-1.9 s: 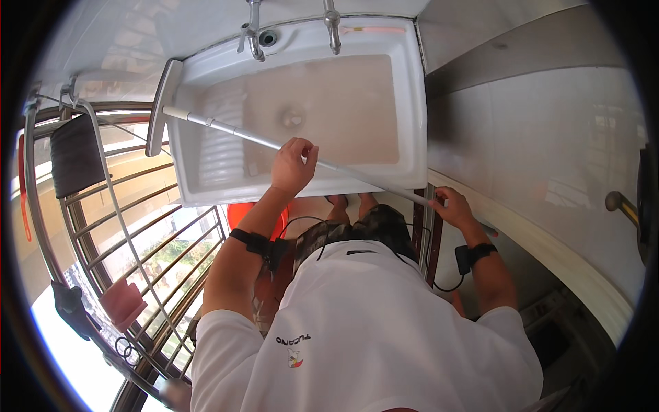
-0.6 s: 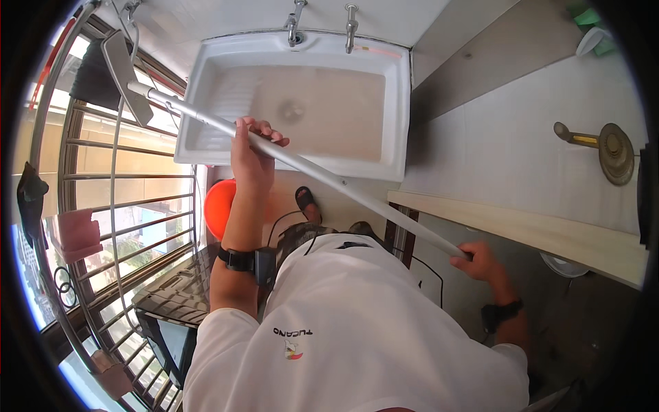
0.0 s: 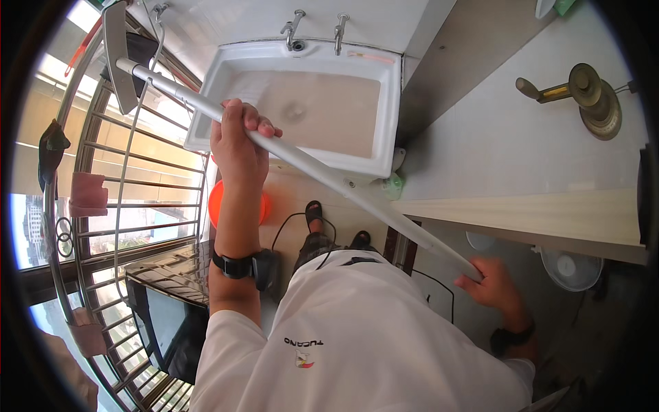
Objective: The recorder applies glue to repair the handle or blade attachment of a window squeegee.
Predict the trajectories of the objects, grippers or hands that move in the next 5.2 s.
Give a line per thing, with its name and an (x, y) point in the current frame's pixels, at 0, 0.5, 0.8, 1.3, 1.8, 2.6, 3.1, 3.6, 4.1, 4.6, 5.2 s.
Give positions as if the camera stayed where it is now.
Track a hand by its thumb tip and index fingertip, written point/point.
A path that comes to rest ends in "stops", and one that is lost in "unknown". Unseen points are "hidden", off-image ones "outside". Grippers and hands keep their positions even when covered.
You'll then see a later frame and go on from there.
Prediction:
long-handled window squeegee: (283, 150) (280, 141) (275, 140) (286, 151) (316, 162) (318, 150) (324, 143) (329, 142) (324, 147) (314, 156) (310, 159)
left hand: (235, 99)/(241, 107) (244, 96)/(248, 102) (238, 98)/(247, 107) (240, 121)/(249, 125) (244, 133)/(264, 140) (233, 138)/(248, 124) (222, 139)/(233, 113) (235, 136)/(238, 110) (230, 136)/(237, 110) (230, 139)/(237, 115) (227, 143)/(229, 120)
right hand: (454, 285)/(467, 275) (419, 255)/(425, 217) (432, 251)/(439, 222) (475, 271)/(486, 232) (503, 275)/(518, 230) (532, 266)/(538, 235) (531, 244)/(587, 247) (527, 229)/(585, 255) (516, 227)/(564, 261) (504, 229)/(539, 268) (494, 235)/(537, 261)

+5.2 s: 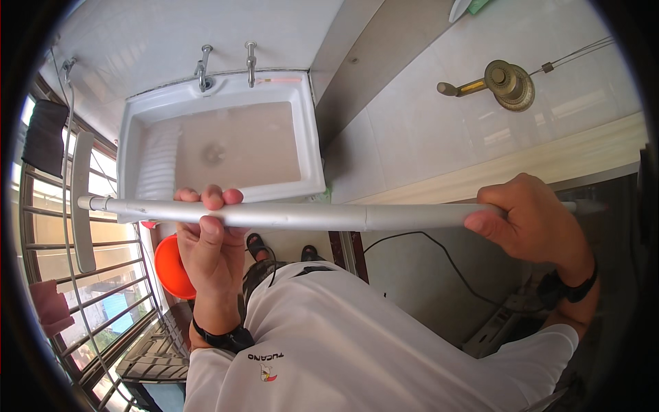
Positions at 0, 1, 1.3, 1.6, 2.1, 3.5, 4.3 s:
long-handled window squeegee: (309, 216) (247, 213) (234, 215) (240, 215) (223, 205) (209, 181) (204, 180)
left hand: (205, 221)/(192, 193) (232, 216)/(213, 194) (272, 222)/(253, 204) (267, 217)/(252, 204) (213, 201)/(206, 194) (175, 161)/(177, 168) (172, 161)/(175, 173)
right hand: (467, 224)/(497, 225) (446, 215)/(486, 216) (446, 235)/(461, 221) (433, 237)/(440, 221) (349, 228)/(351, 220) (258, 193)/(267, 194) (226, 181)/(235, 187)

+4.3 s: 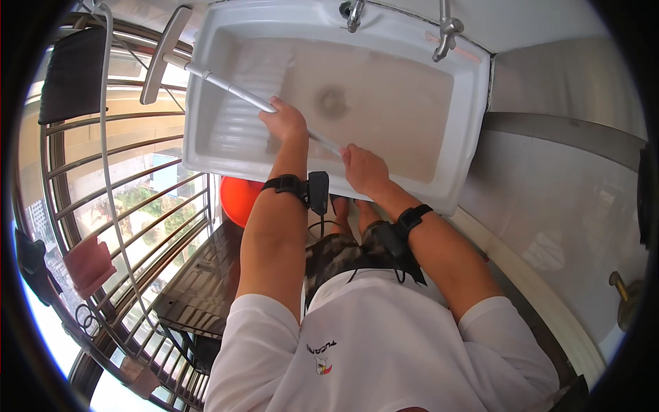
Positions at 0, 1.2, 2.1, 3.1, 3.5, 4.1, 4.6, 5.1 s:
long-handled window squeegee: (313, 136) (315, 140) (319, 143) (332, 152) (322, 151) stops
left hand: (273, 97)/(273, 108) (314, 142)/(305, 136) (318, 143)/(306, 136) (398, 159)/(384, 162) (400, 167)/(385, 170) stops
right hand: (344, 151)/(351, 158) (342, 152)/(350, 160) (363, 159)/(368, 161) (443, 231)/(449, 230) stops

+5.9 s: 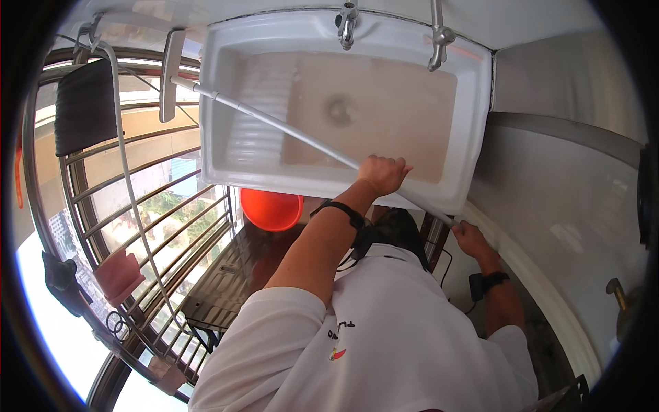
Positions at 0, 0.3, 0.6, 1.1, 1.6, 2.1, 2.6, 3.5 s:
long-handled window squeegee: (333, 153) (333, 152) (347, 163) (346, 162) (339, 158) (336, 151) (328, 144) (307, 141)
left hand: (409, 168)/(396, 169) (408, 167)/(395, 169) (403, 165)/(390, 168) (402, 165)/(390, 168) (404, 166)/(392, 169) (412, 169)/(399, 171) (415, 170)/(401, 171) (289, 127)/(287, 126)
right hand: (454, 227)/(461, 226) (454, 227)/(460, 229) (451, 227)/(458, 226) (449, 226)/(456, 225) (450, 225)/(458, 229) (456, 225)/(462, 227) (422, 210)/(427, 200) (420, 213)/(421, 203)

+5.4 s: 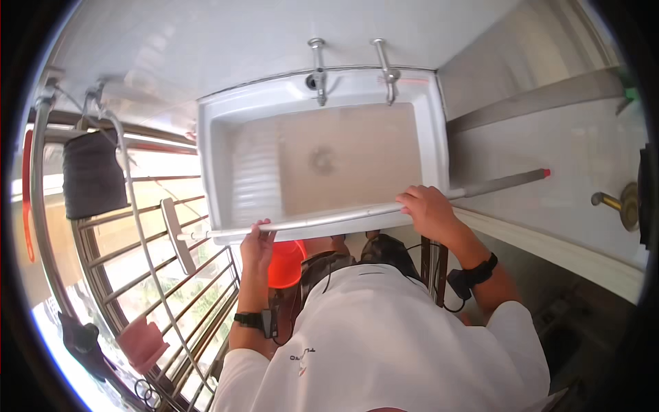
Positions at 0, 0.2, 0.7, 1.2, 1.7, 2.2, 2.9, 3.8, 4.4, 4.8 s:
long-handled window squeegee: (342, 217) (318, 210) (307, 208) (319, 217) (314, 192) (317, 190) (313, 194) (328, 190) (331, 190) (325, 191)
left hand: (242, 229)/(247, 226) (265, 214)/(269, 212) (260, 214)/(263, 213) (273, 228)/(273, 226) (269, 207)/(276, 208) (297, 191)/(289, 203) (305, 200)/(290, 204) stops
right hand: (394, 210)/(391, 203) (408, 194)/(403, 187) (407, 185)/(401, 178) (415, 184)/(408, 176) (394, 165)/(389, 159) (365, 182)/(362, 173) (343, 188)/(346, 185) stops

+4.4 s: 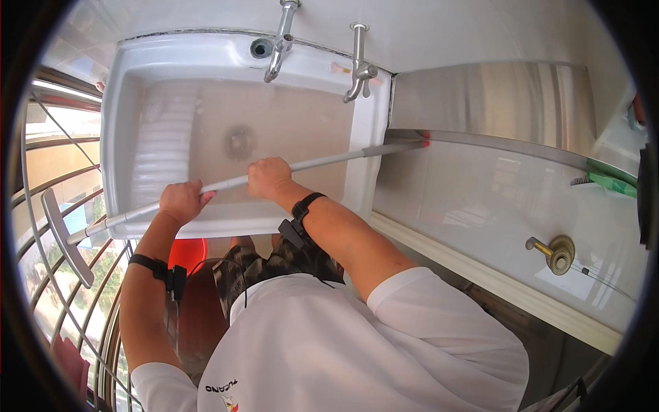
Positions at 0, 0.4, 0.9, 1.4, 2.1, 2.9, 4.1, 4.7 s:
long-handled window squeegee: (245, 180) (238, 182) (241, 180) (240, 180) (239, 186) (239, 190) (242, 180) (217, 190)
left hand: (211, 193)/(194, 195) (217, 192)/(197, 194) (211, 193)/(193, 195) (213, 194)/(194, 195) (212, 200)/(199, 194) (212, 202)/(205, 194) (190, 172)/(190, 171) (143, 181)/(165, 153)
right hand: (255, 183)/(258, 179) (257, 181)/(259, 178) (255, 183)/(258, 177) (297, 175)/(301, 171) (299, 166)/(301, 165) (299, 177)/(297, 166) unknown

